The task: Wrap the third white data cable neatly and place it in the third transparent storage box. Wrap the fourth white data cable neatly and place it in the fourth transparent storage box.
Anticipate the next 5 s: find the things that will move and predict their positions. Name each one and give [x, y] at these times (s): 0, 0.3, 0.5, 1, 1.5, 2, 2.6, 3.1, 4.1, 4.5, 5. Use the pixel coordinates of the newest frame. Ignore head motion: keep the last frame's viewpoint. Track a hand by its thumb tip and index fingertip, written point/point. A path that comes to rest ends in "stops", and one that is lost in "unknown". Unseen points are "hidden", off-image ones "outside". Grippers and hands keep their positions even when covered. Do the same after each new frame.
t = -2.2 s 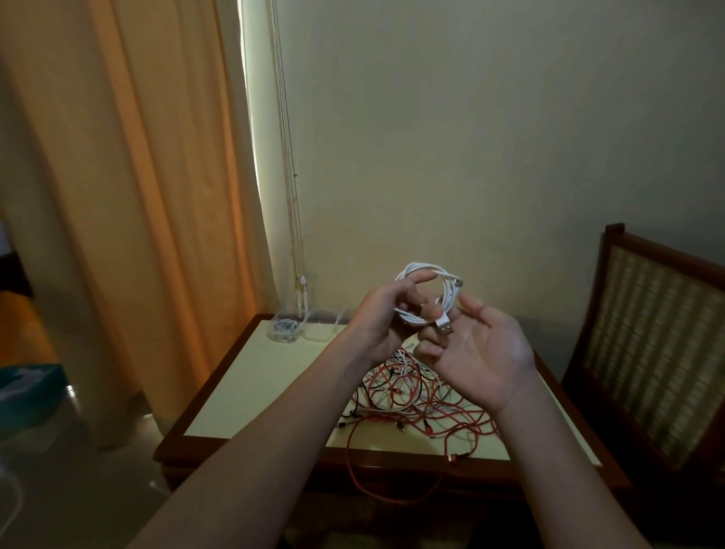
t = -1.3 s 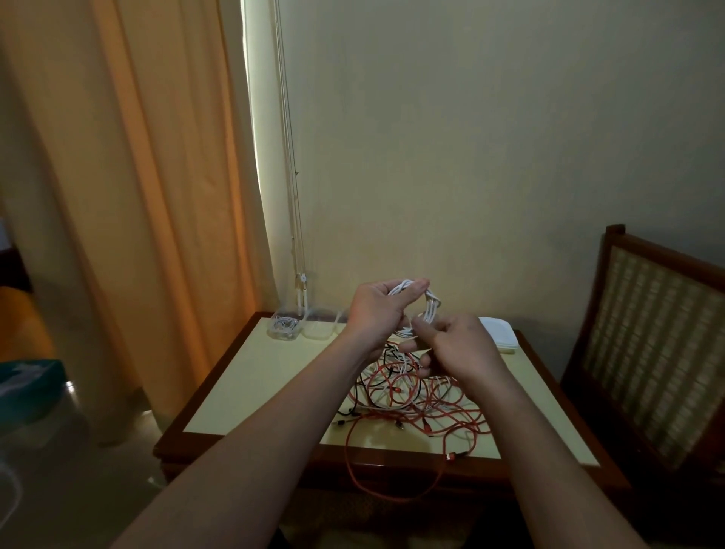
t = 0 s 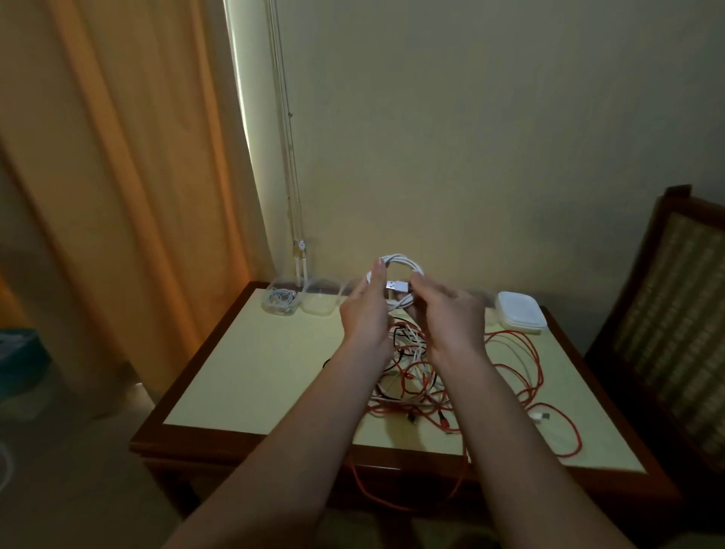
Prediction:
short white USB cable: [397, 281] [361, 295] [345, 296] [327, 281] [317, 296] stops
long white USB cable: hidden hidden hidden hidden hidden hidden [377, 356] [368, 293] [419, 279] [432, 249] [429, 249]
tangle of red, black and white cables: [417, 379] [417, 379] [417, 379] [417, 379] [417, 379] [417, 379] [413, 390] [413, 377] [420, 373] [423, 373] [428, 364]
left hand: [382, 263]/[394, 270] [344, 286]/[355, 299] [321, 316]/[326, 327] [313, 339]/[309, 323] [315, 334]/[309, 316] [314, 331]/[308, 322] [363, 335]/[357, 343] [368, 274]/[371, 282] [417, 289]/[423, 283] [429, 284]/[432, 282] [436, 221]/[438, 225]
right hand: [409, 281]/[409, 280] [375, 294]/[369, 293] [357, 297]/[355, 299] [335, 282]/[335, 286] [323, 288]/[327, 287] [358, 293]/[355, 290] [423, 333]/[421, 339] [405, 309]/[409, 302] [430, 254]/[430, 271] [470, 202]/[465, 215] [457, 257]/[448, 271]

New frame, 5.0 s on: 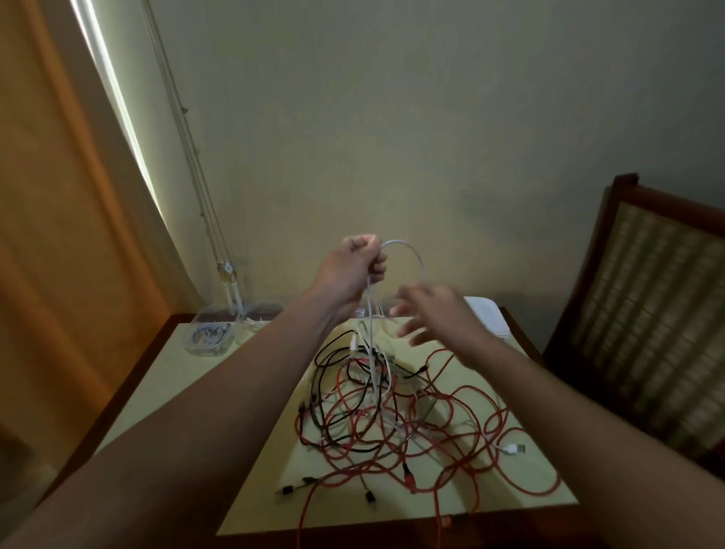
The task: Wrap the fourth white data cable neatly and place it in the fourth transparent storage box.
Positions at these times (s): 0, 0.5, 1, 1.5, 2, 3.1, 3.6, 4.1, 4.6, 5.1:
long white USB cable: [372, 277] [411, 257] [381, 274] [386, 281] [401, 247] [420, 267] [415, 238] [450, 237] [394, 259] [474, 227]
tangle of red, black and white cables: [385, 413] [383, 417] [374, 396] [370, 384] [379, 383] [374, 404] [374, 407] [373, 406] [374, 400] [382, 410]
left hand: [378, 241]/[380, 247] [387, 302]/[394, 316] [379, 277]/[383, 282] [377, 288]/[381, 290] [385, 295]/[383, 298] [385, 275]/[384, 289] [384, 297]/[378, 300] [368, 309]/[356, 316] [373, 274]/[368, 276] [348, 340]/[347, 334]
right hand: [407, 286]/[397, 303] [411, 244]/[402, 258] [382, 271]/[382, 293] [383, 267]/[380, 280] [431, 208]/[426, 214] [466, 263]/[493, 241] [426, 236]/[419, 252] [469, 240]/[458, 245] [395, 254]/[394, 269] [463, 188]/[447, 204]

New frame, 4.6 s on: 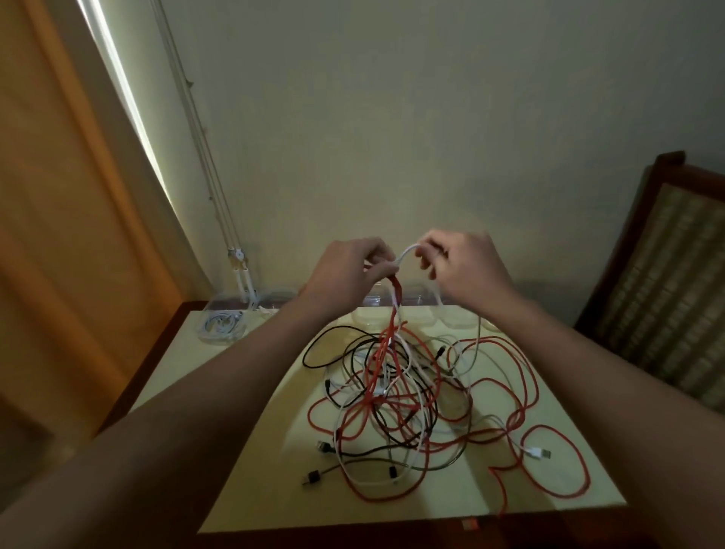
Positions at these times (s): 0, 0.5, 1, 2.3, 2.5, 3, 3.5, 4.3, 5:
long white USB cable: [419, 247] [511, 212] [460, 215] [461, 485] outside outside outside outside outside
tangle of red, black and white cables: [394, 396] [401, 404] [399, 414] stops
left hand: [396, 264]/[390, 266] [367, 332]/[366, 326] [423, 242]/[414, 229] [244, 455]/[283, 364] [298, 439]/[256, 335] outside/[538, 399] outside/[644, 485] unknown
right hand: [421, 242]/[419, 258] [500, 167]/[482, 186] [470, 215]/[451, 235] outside outside unknown

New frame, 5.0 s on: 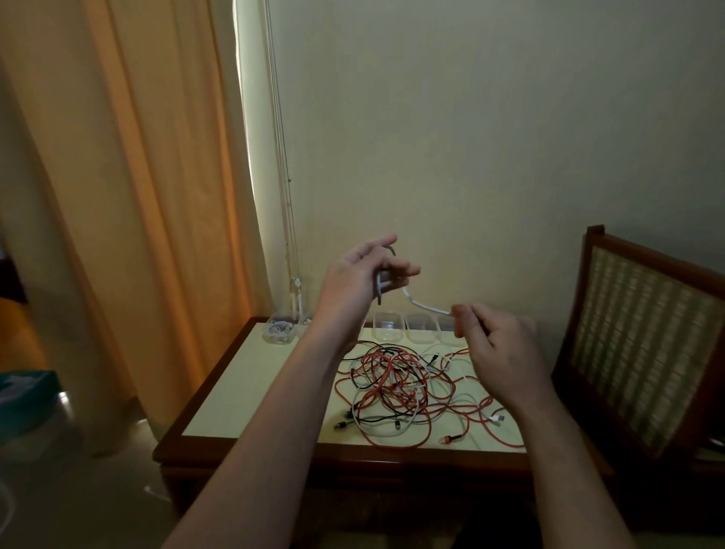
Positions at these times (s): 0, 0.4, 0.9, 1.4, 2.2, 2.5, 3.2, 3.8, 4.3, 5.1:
long white USB cable: [393, 283] [414, 302] [412, 303] [414, 311] [351, 277] [347, 288] [422, 323] [416, 318] [410, 301] [371, 291]
left hand: [380, 252]/[396, 239] [410, 277]/[433, 278] [411, 263]/[439, 265] [408, 271]/[433, 268] [329, 251]/[341, 244] [332, 269]/[341, 254] [424, 285]/[440, 297] [414, 282]/[433, 281] [402, 265]/[421, 263] [353, 259]/[366, 257]
right hand: [457, 304]/[461, 338] [435, 275]/[441, 316] [450, 271]/[448, 296] [434, 271]/[423, 309] [466, 308]/[468, 316] [463, 322]/[458, 332] [438, 283]/[442, 307] [436, 272]/[407, 284] [433, 257]/[412, 293] [443, 342]/[441, 347]

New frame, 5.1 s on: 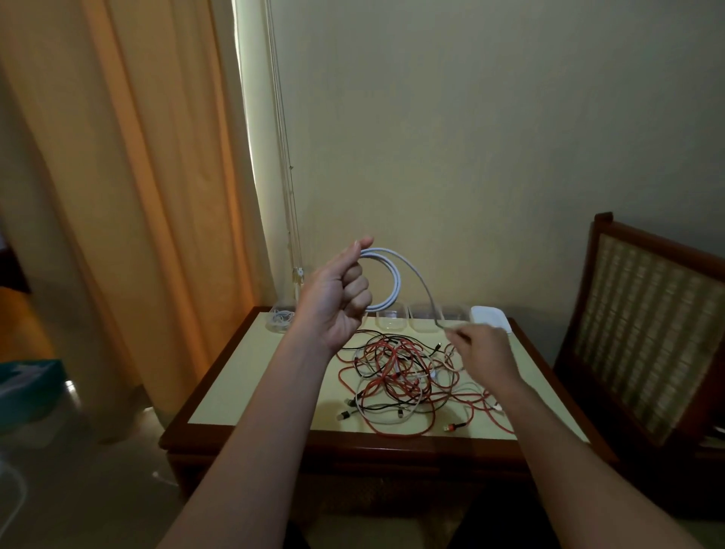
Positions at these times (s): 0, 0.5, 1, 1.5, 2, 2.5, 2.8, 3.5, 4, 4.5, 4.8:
long white USB cable: [377, 280] [380, 275] [376, 265] [375, 262] [337, 258] [379, 266] [421, 283] [433, 281] [418, 271] [350, 253] [350, 256]
left hand: [359, 247]/[372, 244] [364, 242]/[376, 239] [354, 231]/[368, 227] [353, 235]/[366, 221] [312, 247]/[323, 223] [376, 239]/[385, 221] [411, 246]/[435, 244] [428, 242]/[444, 244] [403, 233]/[423, 230] [324, 229]/[338, 215] [331, 230]/[339, 217]
right hand: [449, 331]/[447, 336] [507, 220]/[498, 221] [480, 265]/[476, 275] [435, 278]/[400, 304] [433, 302]/[435, 314] [431, 258]/[432, 290] [435, 237]/[447, 269] [447, 218]/[425, 268] [442, 224]/[429, 277] [457, 285]/[458, 296] [449, 285]/[451, 304]

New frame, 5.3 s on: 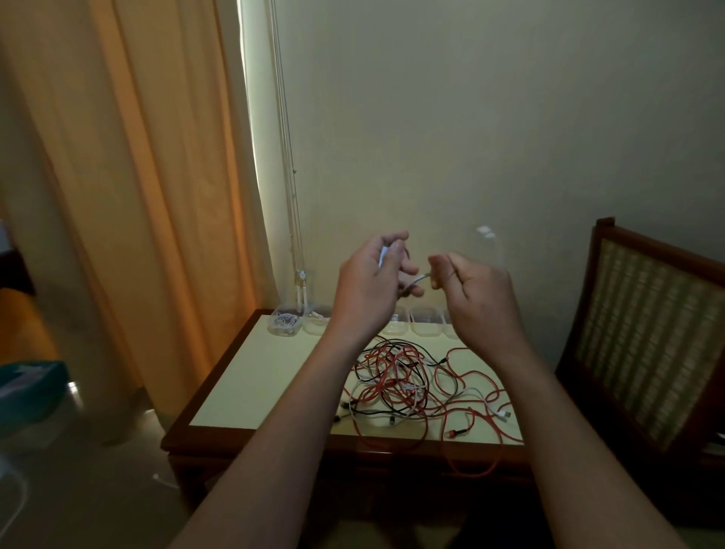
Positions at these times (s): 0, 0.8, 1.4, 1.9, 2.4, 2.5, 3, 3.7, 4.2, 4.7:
long white USB cable: [395, 269] [419, 293] [416, 296] [372, 265] [364, 270] [372, 274] [407, 317] [427, 310] [420, 312] [400, 306]
left hand: [396, 243]/[409, 238] [420, 250]/[433, 255] [422, 257]/[432, 263] [350, 225]/[364, 229] [350, 238]/[356, 227] [374, 244]/[377, 230] [415, 280]/[421, 295] [424, 274]/[447, 273] [422, 275]/[437, 269] [408, 269]/[419, 268]
right hand: [436, 253]/[434, 286] [431, 240]/[421, 289] [435, 241]/[425, 287] [452, 287]/[448, 313] [439, 280]/[440, 306] [428, 275]/[431, 302] [428, 278]/[428, 292] [443, 276]/[439, 271] [427, 307]/[410, 301] [416, 324]/[405, 313]

